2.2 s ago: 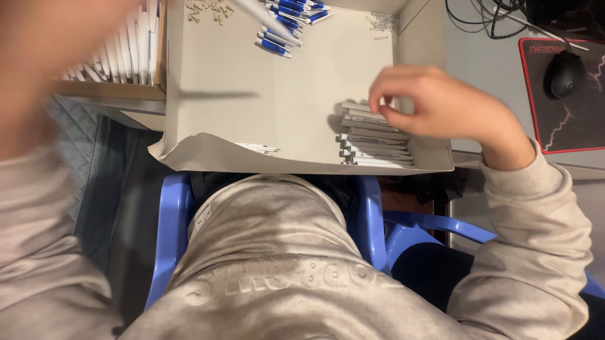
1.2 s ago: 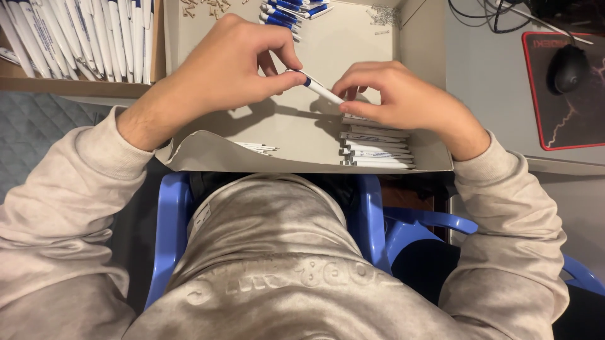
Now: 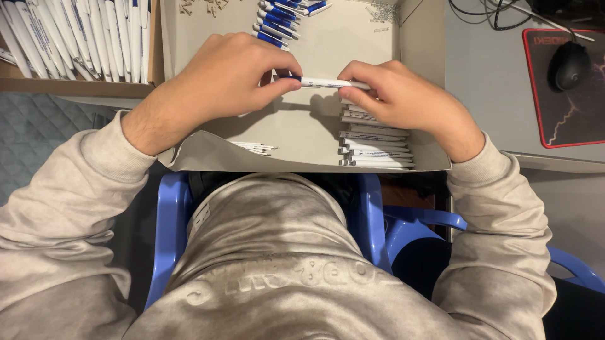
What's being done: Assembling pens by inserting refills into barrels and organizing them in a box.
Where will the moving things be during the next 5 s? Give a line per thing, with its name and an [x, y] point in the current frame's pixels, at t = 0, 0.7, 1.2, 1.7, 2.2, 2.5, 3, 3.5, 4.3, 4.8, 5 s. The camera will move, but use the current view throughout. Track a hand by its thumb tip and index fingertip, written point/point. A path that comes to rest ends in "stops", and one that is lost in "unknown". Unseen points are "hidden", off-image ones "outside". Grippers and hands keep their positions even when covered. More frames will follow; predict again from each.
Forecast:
white pen barrel: [337, 84] [335, 86] [335, 87] [337, 90] [337, 90] [337, 90] [338, 91] [338, 92] [341, 100] [346, 102] [334, 92]
blue pen cap with white clip: [291, 79] [290, 81] [287, 81] [291, 87] [292, 87] [296, 88] [291, 86] [289, 86] [302, 98] [299, 97] [284, 87]
left hand: [295, 82]/[293, 84] [292, 87]/[289, 86] [292, 85]/[288, 89] [295, 89]/[296, 82] [294, 92]/[292, 79] [294, 81]/[284, 91] [292, 97]/[289, 78] [293, 92]/[287, 83] [301, 91]/[297, 101] [290, 104]/[293, 95] [279, 90]/[282, 86]
right hand: [343, 93]/[345, 95] [345, 92]/[343, 101] [346, 92]/[342, 103] [343, 95]/[343, 99] [342, 98]/[344, 99] [342, 99]/[344, 97] [344, 97]/[345, 101] [342, 99]/[346, 99] [351, 101]/[353, 111] [355, 105]/[355, 109] [366, 98]/[355, 100]

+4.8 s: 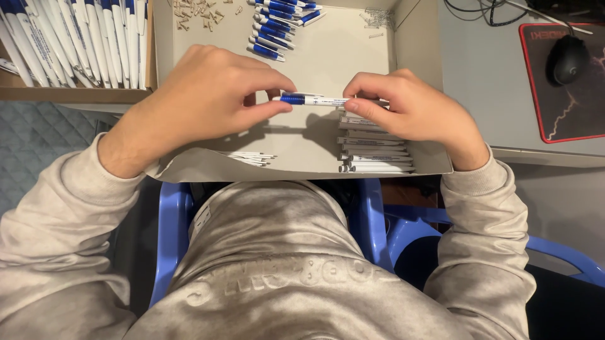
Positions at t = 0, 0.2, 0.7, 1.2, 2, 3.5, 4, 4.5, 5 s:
white pen barrel: [340, 102] [328, 93] [327, 91] [328, 88] stops
blue pen cap with white clip: [293, 98] [279, 89] [275, 88] [275, 83] stops
left hand: [285, 105]/[287, 96] [273, 93]/[276, 88] [265, 97]/[269, 83] [266, 85]/[267, 91] [266, 84]/[271, 85] [266, 85]/[267, 95] stops
right hand: [349, 104]/[350, 109] [360, 98]/[350, 100] [366, 96]/[366, 94] [370, 88]/[365, 102] [365, 92]/[366, 95] [371, 86]/[367, 95] [368, 90]/[368, 91] [366, 93]/[370, 92] [365, 92]/[367, 97]

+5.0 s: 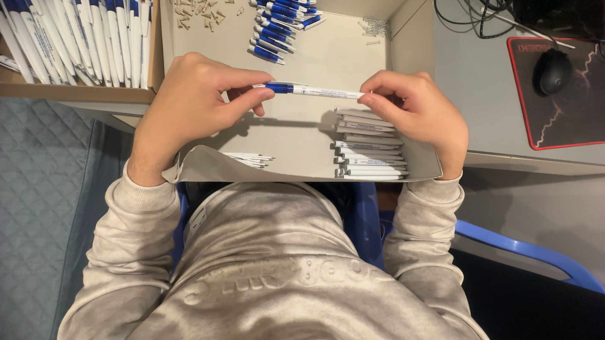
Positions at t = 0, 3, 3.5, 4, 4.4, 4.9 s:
white pen barrel: [332, 93] [340, 81] [340, 81] [334, 92] hidden hidden
thin white pen refill: hidden [299, 73] [298, 72] [292, 91] hidden hidden
right hand: [364, 98]/[365, 103] [374, 90]/[374, 93] [372, 89]/[373, 96] [369, 96]/[369, 101] [365, 103]/[373, 114] [365, 111]/[371, 117]

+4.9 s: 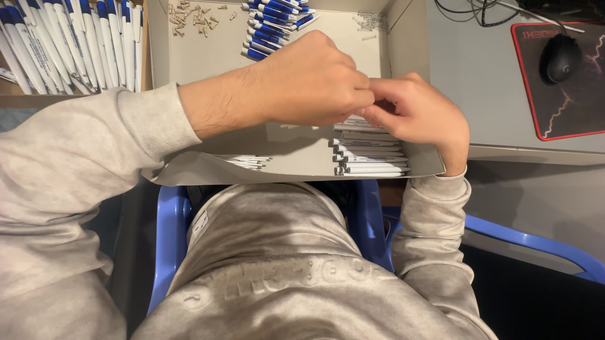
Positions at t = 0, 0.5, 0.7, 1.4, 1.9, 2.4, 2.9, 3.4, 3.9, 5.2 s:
white pen barrel: hidden hidden hidden [324, 111] [325, 110] [325, 111] [324, 111] [325, 110] [348, 117] [366, 149]
thin white pen refill: hidden hidden hidden [284, 119] [273, 119] [232, 148] hidden hidden hidden hidden
left hand: [350, 92]/[337, 100] [345, 94]/[360, 109] [342, 91]/[354, 108] [274, 118]/[264, 117] [247, 112]/[232, 120] [211, 147]/[213, 140] [243, 144]/[234, 132] [284, 115]/[263, 113] [286, 82]/[260, 79] [339, 8]/[343, 19]
right hand: [362, 108]/[369, 113] [366, 110]/[370, 120] [364, 108]/[371, 118] [358, 101]/[361, 112] [360, 100]/[362, 110] [364, 99]/[355, 110] [362, 101]/[357, 111] [357, 106]/[359, 112] [377, 118]/[375, 116] [387, 162]/[393, 150]

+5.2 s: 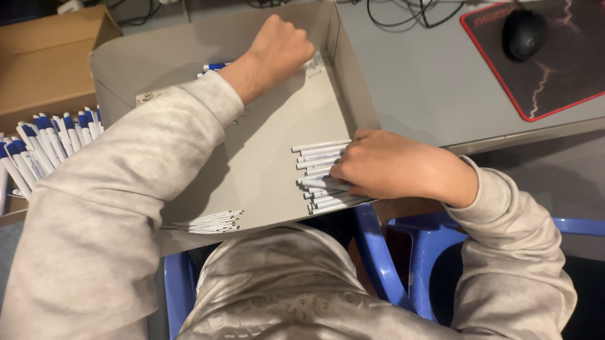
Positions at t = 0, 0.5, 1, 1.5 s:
left hand: [283, 60]/[289, 68] [220, 59]/[192, 70] [12, 137]/[5, 143] [17, 141]/[1, 144]
right hand: [355, 192]/[357, 179] [349, 182]/[352, 178] [332, 171]/[335, 168] [311, 165]/[308, 170]

